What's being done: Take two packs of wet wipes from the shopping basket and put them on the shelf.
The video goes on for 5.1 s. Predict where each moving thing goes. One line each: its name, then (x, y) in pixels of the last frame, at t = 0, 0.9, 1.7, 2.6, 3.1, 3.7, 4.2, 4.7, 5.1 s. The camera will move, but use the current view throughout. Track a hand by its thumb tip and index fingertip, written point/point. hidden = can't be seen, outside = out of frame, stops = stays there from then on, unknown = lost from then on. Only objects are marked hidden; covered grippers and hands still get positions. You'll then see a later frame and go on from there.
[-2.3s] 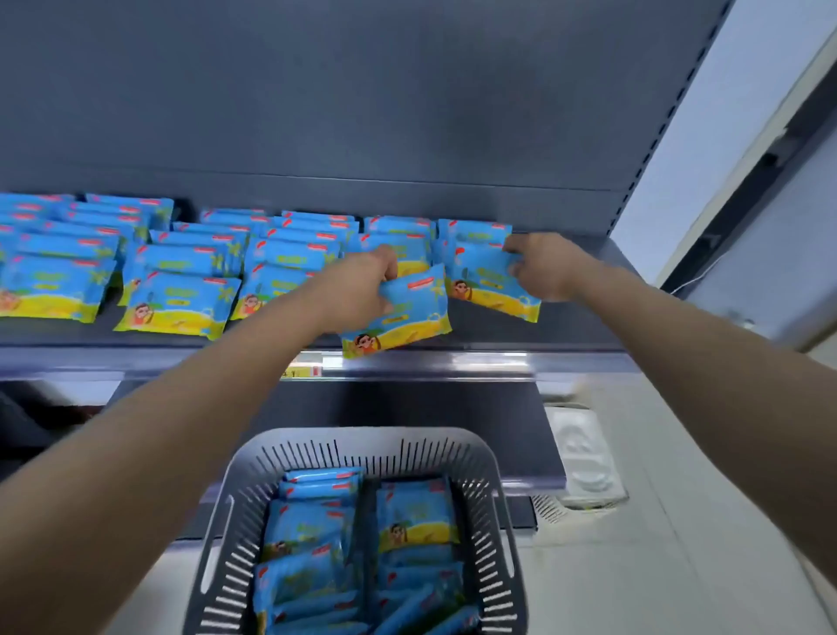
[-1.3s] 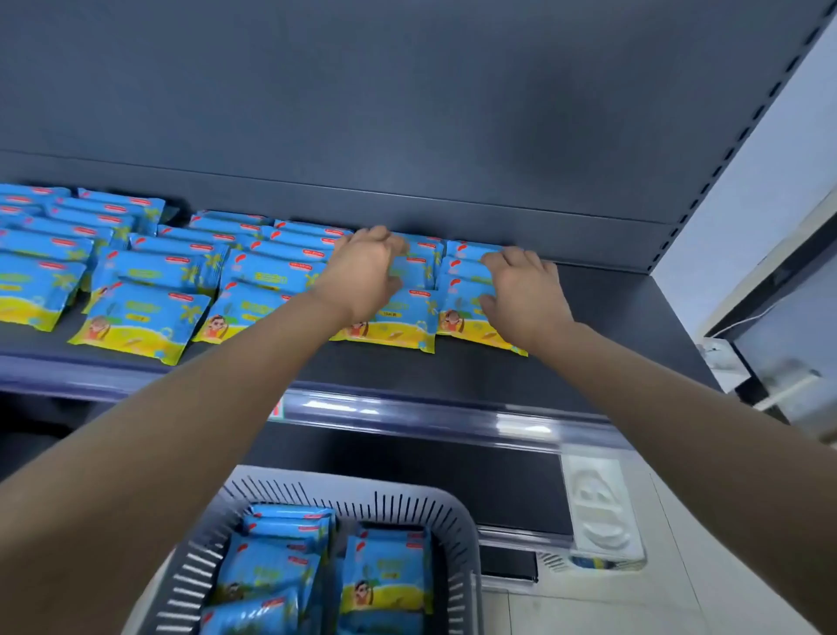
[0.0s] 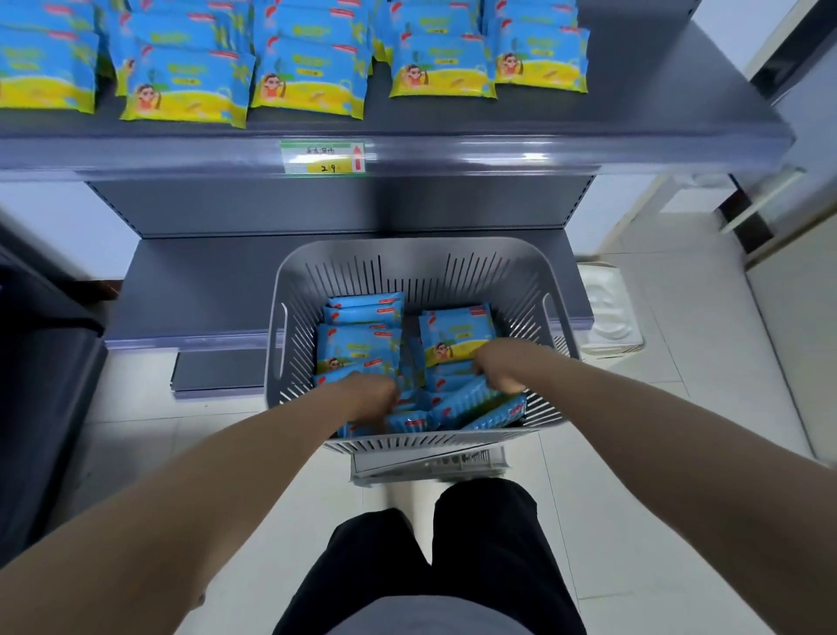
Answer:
blue and yellow wet wipes pack: (366, 397) (460, 108) (428, 74) (421, 54) stops
blue and yellow wet wipes pack: (464, 399) (565, 47) (517, 61) (526, 38) stops
blue and yellow wet wipes pack: hidden hidden hidden (369, 384) (373, 392) (379, 393) (432, 193) (461, 52) (457, 82)
blue and yellow wet wipes pack: hidden hidden hidden (468, 385) (461, 401) (460, 394) (568, 108) (572, 60) (542, 53)
left hand: (382, 417)/(381, 411) (453, 86)/(446, 74) (425, 41)/(421, 6) (390, 349)/(388, 320) (376, 421)/(367, 413) (372, 374)/(369, 369) (423, 160)/(427, 165) (442, 5)/outside (451, 65)/(453, 29)
right hand: (499, 373)/(486, 372) (607, 1)/outside (555, 32)/(545, 1) (452, 328)/(443, 306) (476, 403)/(479, 391) (473, 389)/(474, 376) (597, 74)/(568, 67) (606, 45)/(582, 15) (562, 40)/(555, 7)

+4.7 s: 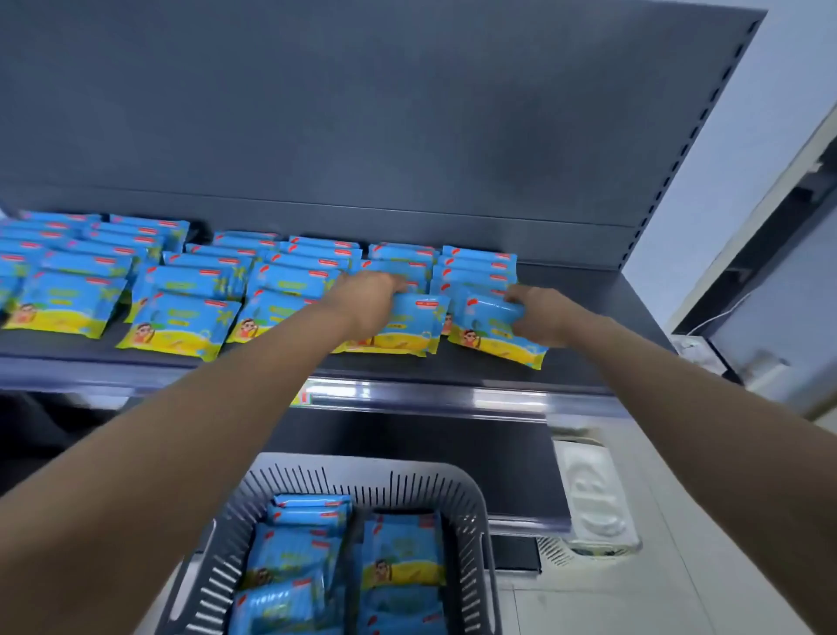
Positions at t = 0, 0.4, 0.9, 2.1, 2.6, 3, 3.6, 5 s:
blue and yellow wet wipes pack: (496, 327) (479, 308) (476, 315) (485, 327) stops
blue and yellow wet wipes pack: hidden hidden (291, 593) outside (320, 590) (467, 388) (500, 318) (492, 343)
blue and yellow wet wipes pack: hidden hidden (409, 613) outside (433, 520) (578, 307) (574, 276) (550, 273)
left hand: (380, 297)/(408, 280) (393, 326)/(400, 295) (392, 324)/(392, 276) outside (315, 571)/(321, 556) (460, 373)/(465, 363) (489, 309)/(496, 285) (316, 513)/(320, 480)
right hand: (520, 323)/(505, 293) (493, 304)/(489, 277) (493, 315)/(490, 282) outside/(414, 616) (445, 504)/(433, 482) (594, 297)/(581, 277) (587, 268)/(573, 260) (382, 519)/(379, 502)

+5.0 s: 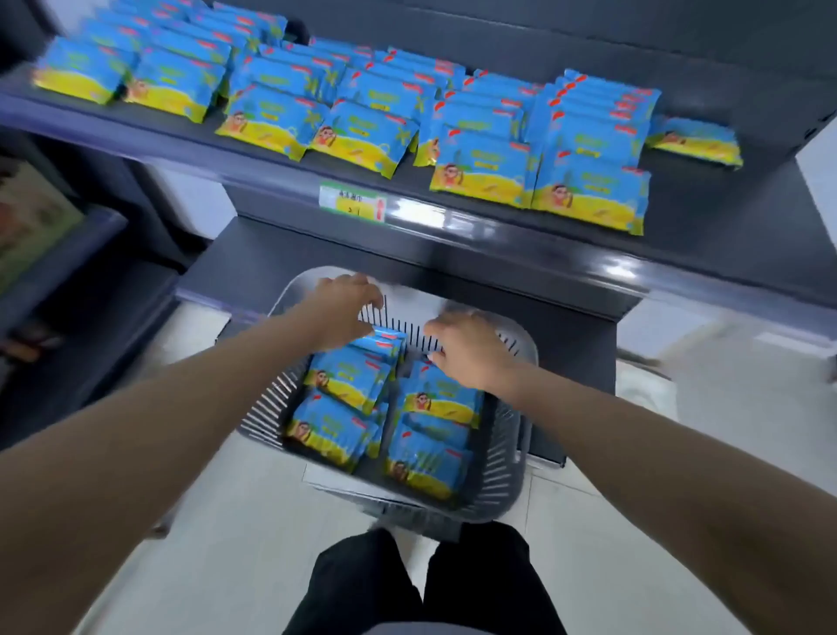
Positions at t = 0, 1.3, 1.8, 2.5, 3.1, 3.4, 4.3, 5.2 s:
blue and yellow wet wipes pack: (348, 376) (396, 354) (641, 169) (703, 169) (688, 176) stops
blue and yellow wet wipes pack: (442, 394) (502, 285) (737, 175) (711, 135) (701, 140) stops
blue and yellow wet wipes pack: hidden (346, 375) (346, 375) (346, 375) (346, 375) (346, 375) (354, 381) (366, 355)
blue and yellow wet wipes pack: hidden (447, 390) (447, 390) (447, 390) (447, 390) (447, 390) (443, 391) (440, 365)
left hand: (373, 325)/(380, 301) (391, 347)/(403, 331) (657, 148)/(642, 134) (741, 138)/(727, 132) (724, 88)/(733, 61) (653, 46)/(657, 3) (338, 385)/(357, 344) (354, 353)/(367, 333)
right hand: (432, 349)/(431, 336) (527, 273)/(513, 261) (779, 154)/(769, 143) (735, 113)/(722, 99) (789, 49)/(804, 17) (682, 59)/(692, 19) (430, 445)/(426, 395) (452, 365)/(447, 352)

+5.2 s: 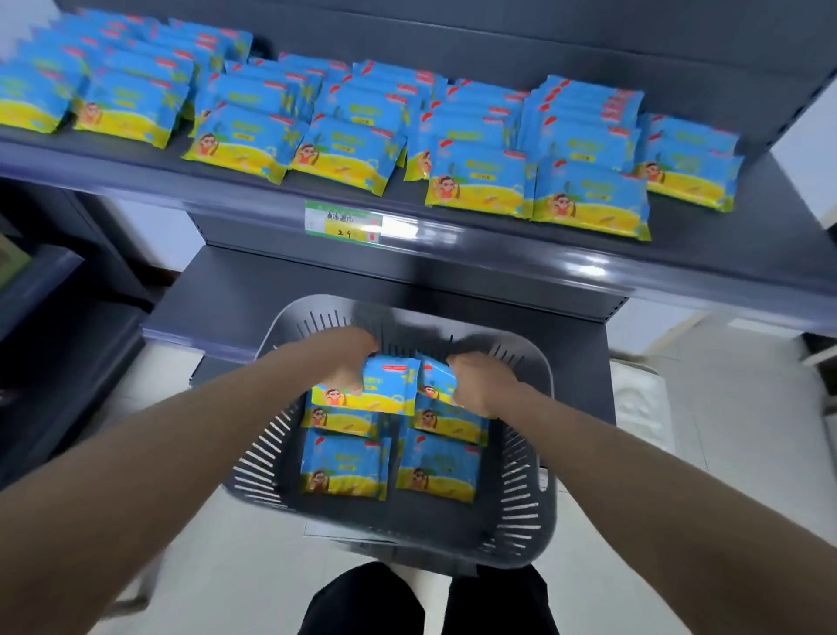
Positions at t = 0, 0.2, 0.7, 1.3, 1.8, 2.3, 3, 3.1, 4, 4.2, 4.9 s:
blue and yellow wet wipes pack: (369, 385) (413, 323) (724, 170) (735, 172) (708, 177) (701, 198) (701, 198) (701, 198) (701, 198) hidden hidden
blue and yellow wet wipes pack: (447, 386) (503, 303) (756, 208) (676, 146) (695, 149) (695, 149) (695, 149) (695, 149) (695, 149) hidden hidden
blue and yellow wet wipes pack: (343, 465) (343, 465) (343, 465) (343, 465) (343, 465) (343, 465) (346, 466) (347, 465) (431, 364) (552, 276) (668, 176)
blue and yellow wet wipes pack: (438, 466) (438, 466) (438, 466) (438, 466) (438, 466) (438, 466) (436, 472) (439, 473) (545, 303) (698, 199) (694, 183)
left hand: (357, 385)/(368, 360) (410, 330)/(416, 308) (713, 179)/(718, 145) (742, 166)/(729, 146) (717, 157)/(720, 116) (484, 223)/(475, 203) (338, 451)/(353, 414) (337, 447)/(355, 416) (434, 359)/(438, 343) (561, 268)/(553, 256) (671, 170)/(668, 165)
right hand: (462, 387)/(454, 373) (518, 303)/(507, 284) (765, 191)/(749, 159) (704, 137)/(693, 118) (799, 76)/(774, 68) (531, 225)/(522, 208) (445, 455)/(439, 423) (450, 458)/(445, 431) (563, 291)/(542, 265) (726, 179)/(707, 131) (713, 169)/(698, 136)

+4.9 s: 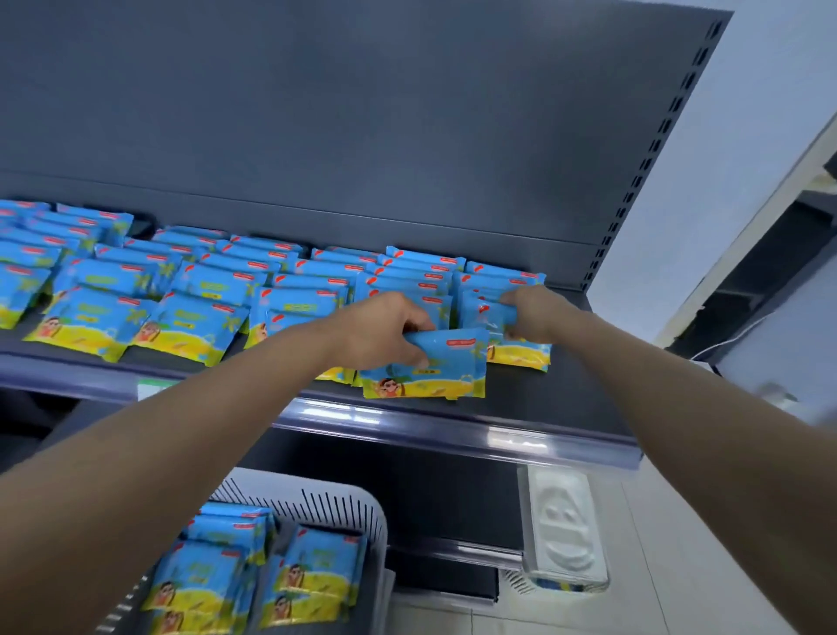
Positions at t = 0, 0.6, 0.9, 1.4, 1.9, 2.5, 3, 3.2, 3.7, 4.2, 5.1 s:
blue and yellow wet wipes pack: (426, 364) (525, 364) (514, 362) (502, 378) stops
blue and yellow wet wipes pack: (192, 579) (192, 579) (192, 579) (192, 579) (191, 579) (190, 580) (205, 468) (234, 397) (262, 345) (299, 339) (297, 348)
blue and yellow wet wipes pack: (320, 563) (320, 563) (320, 563) (320, 563) (313, 560) (321, 589) (356, 372) (401, 363) (398, 331) (401, 341) (411, 345)
left hand: (426, 360)/(425, 355) (532, 352)/(531, 334) (510, 333)/(515, 307) (268, 450)/(269, 432) (179, 583)/(204, 536) (168, 593)/(201, 554) (200, 472)/(205, 441) (224, 405)/(220, 380) (241, 352)/(246, 328) (292, 332)/(298, 312) (212, 404)/(222, 380)
right hand: (507, 329)/(498, 299) (568, 288)/(556, 280) (565, 300)/(557, 284) (295, 469)/(295, 447) (302, 583)/(323, 538) (297, 597)/(324, 552) (360, 380)/(368, 347) (403, 360)/(406, 329) (404, 323)/(389, 296) (414, 315)/(409, 286) (276, 445)/(281, 427)

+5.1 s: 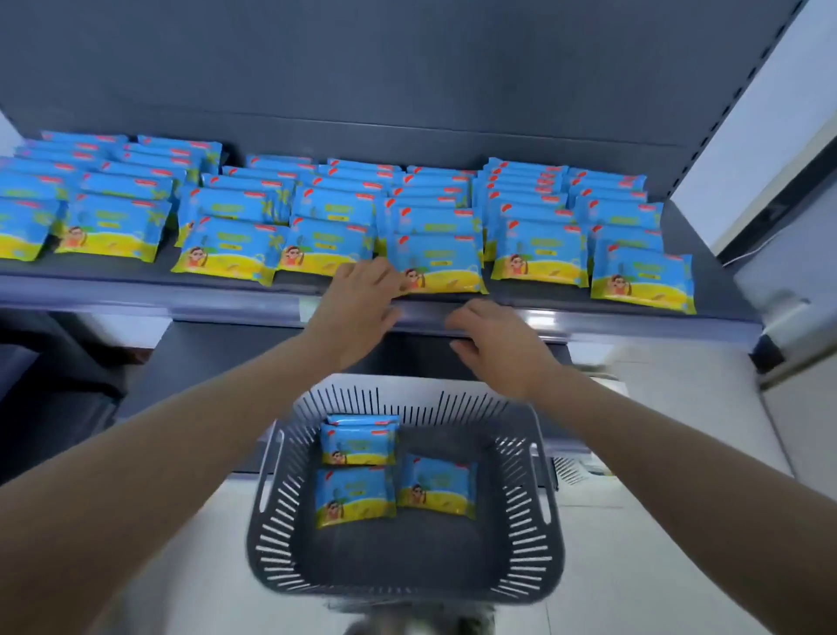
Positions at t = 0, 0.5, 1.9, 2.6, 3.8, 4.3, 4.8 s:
blue and yellow wet wipes pack: (354, 495) (356, 499) (281, 292) (214, 245) (222, 250) stops
blue and yellow wet wipes pack: (437, 484) (435, 487) (359, 251) (326, 221) (328, 244) stops
blue and yellow wet wipes pack: (357, 445) (357, 445) (357, 445) (357, 445) (357, 445) (361, 472) (360, 486)
left hand: (396, 311)/(395, 291) (353, 482)/(360, 451) (248, 289)/(263, 279) (193, 228)/(208, 218) (290, 315)/(292, 291) (352, 470)/(351, 450) (352, 493)/(345, 454)
right hand: (459, 344)/(455, 330) (436, 483)/(442, 452) (371, 251)/(361, 218) (329, 217)/(333, 179) (328, 361)/(340, 357) (401, 426)/(400, 404) (392, 436)/(393, 422)

